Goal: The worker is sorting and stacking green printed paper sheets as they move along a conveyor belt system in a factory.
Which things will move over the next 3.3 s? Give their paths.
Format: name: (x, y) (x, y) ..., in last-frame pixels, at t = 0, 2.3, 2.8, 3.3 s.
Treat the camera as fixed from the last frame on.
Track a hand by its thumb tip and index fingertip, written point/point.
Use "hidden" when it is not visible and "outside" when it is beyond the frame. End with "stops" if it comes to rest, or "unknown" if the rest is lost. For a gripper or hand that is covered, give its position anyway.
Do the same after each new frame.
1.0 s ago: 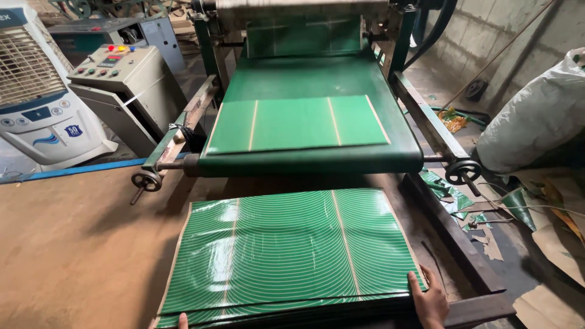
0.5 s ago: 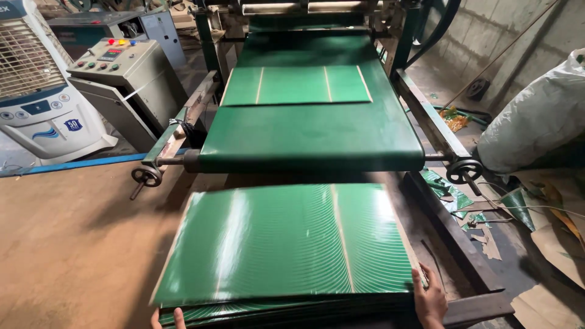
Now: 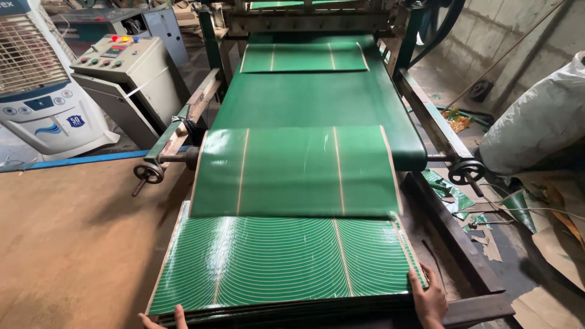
stack of green printed sheets: (288, 260) (289, 262) (284, 249) (285, 246)
right hand: (411, 270)/(422, 263) (419, 273)/(429, 269) (425, 274)/(429, 269) (429, 272)/(429, 264)

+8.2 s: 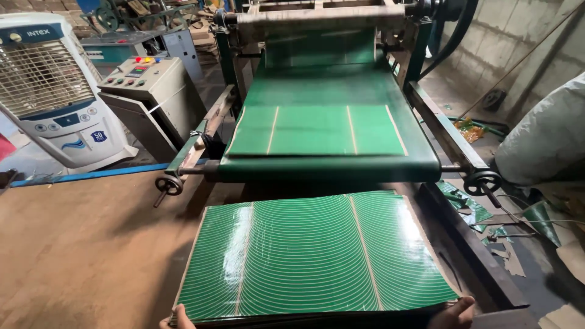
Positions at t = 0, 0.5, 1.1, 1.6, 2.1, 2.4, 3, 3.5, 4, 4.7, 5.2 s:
stack of green printed sheets: (313, 258) (311, 257) (68, 273) (64, 266) stops
stack of green printed sheets: hidden hidden hidden (293, 280) (325, 279) (319, 278) (311, 277) (310, 293) (319, 275) (317, 278) (324, 271)
right hand: (468, 294)/(450, 292) (429, 260)/(434, 258) (185, 273)/(187, 263) (352, 294)/(363, 275) (437, 309)/(471, 292) (427, 305)/(456, 292) (431, 300)/(459, 298) (434, 299)/(458, 297) (436, 300)/(468, 281) (438, 302)/(461, 290) (429, 295)/(468, 276)

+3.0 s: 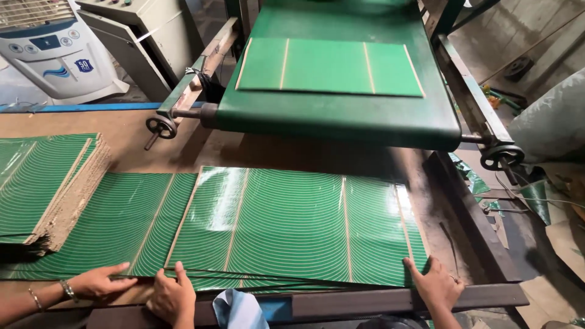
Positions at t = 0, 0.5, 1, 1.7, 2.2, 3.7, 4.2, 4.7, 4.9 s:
stack of green printed sheets: (294, 228) (291, 243) (302, 227) (300, 229) (308, 224) (303, 237) (302, 238) (303, 228) (301, 227)
left hand: (179, 262)/(165, 271) (170, 273)/(136, 272) (187, 273)/(151, 267) (191, 266)/(171, 271) (190, 264)/(169, 262) (192, 268)/(167, 259) (202, 264)/(177, 261) stops
right hand: (406, 260)/(432, 260) (409, 259)/(432, 259) (411, 260)/(445, 246) (413, 262)/(436, 253) (405, 255)/(446, 242) (406, 265)/(434, 251) (406, 241)/(431, 228) (405, 249)/(427, 245) (417, 246)/(427, 252)

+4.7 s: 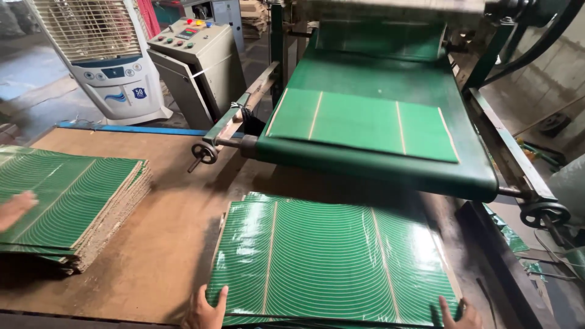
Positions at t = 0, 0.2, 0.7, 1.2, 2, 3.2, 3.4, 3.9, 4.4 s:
stack of green printed sheets: (329, 263) (327, 261) (332, 262) (332, 285) (333, 274) (330, 265) (331, 281) (324, 265) (325, 261)
left hand: (226, 288)/(205, 284) (224, 287)/(205, 284) (225, 286)/(204, 282) (223, 285)/(210, 280) (223, 286)/(206, 287) (221, 292)/(200, 284) (217, 292)/(199, 278) (217, 286)/(184, 278) (214, 285)/(197, 290)
right hand: (436, 300)/(462, 298) (451, 298)/(462, 305) (442, 308)/(466, 304) (459, 299)/(490, 303) (460, 295)/(488, 299) (463, 311)/(466, 304) (458, 307)/(469, 305) (444, 307)/(466, 301) (457, 306)/(479, 301)

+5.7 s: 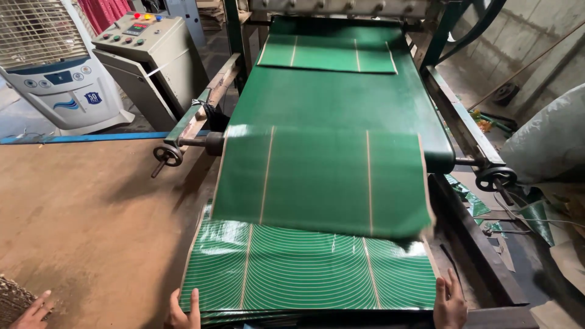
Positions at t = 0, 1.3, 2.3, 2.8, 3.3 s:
stack of green printed sheets: (309, 267) (310, 248) (310, 266) (186, 231) outside
left hand: (197, 291)/(183, 288) (195, 289)/(179, 290) (188, 297)/(152, 295) (179, 301)/(132, 308) (202, 295)/(167, 296)
right hand: (438, 275)/(451, 268) (434, 276)/(444, 270) (458, 245)/(444, 257) (299, 226)/(309, 236) (250, 290)/(248, 268)

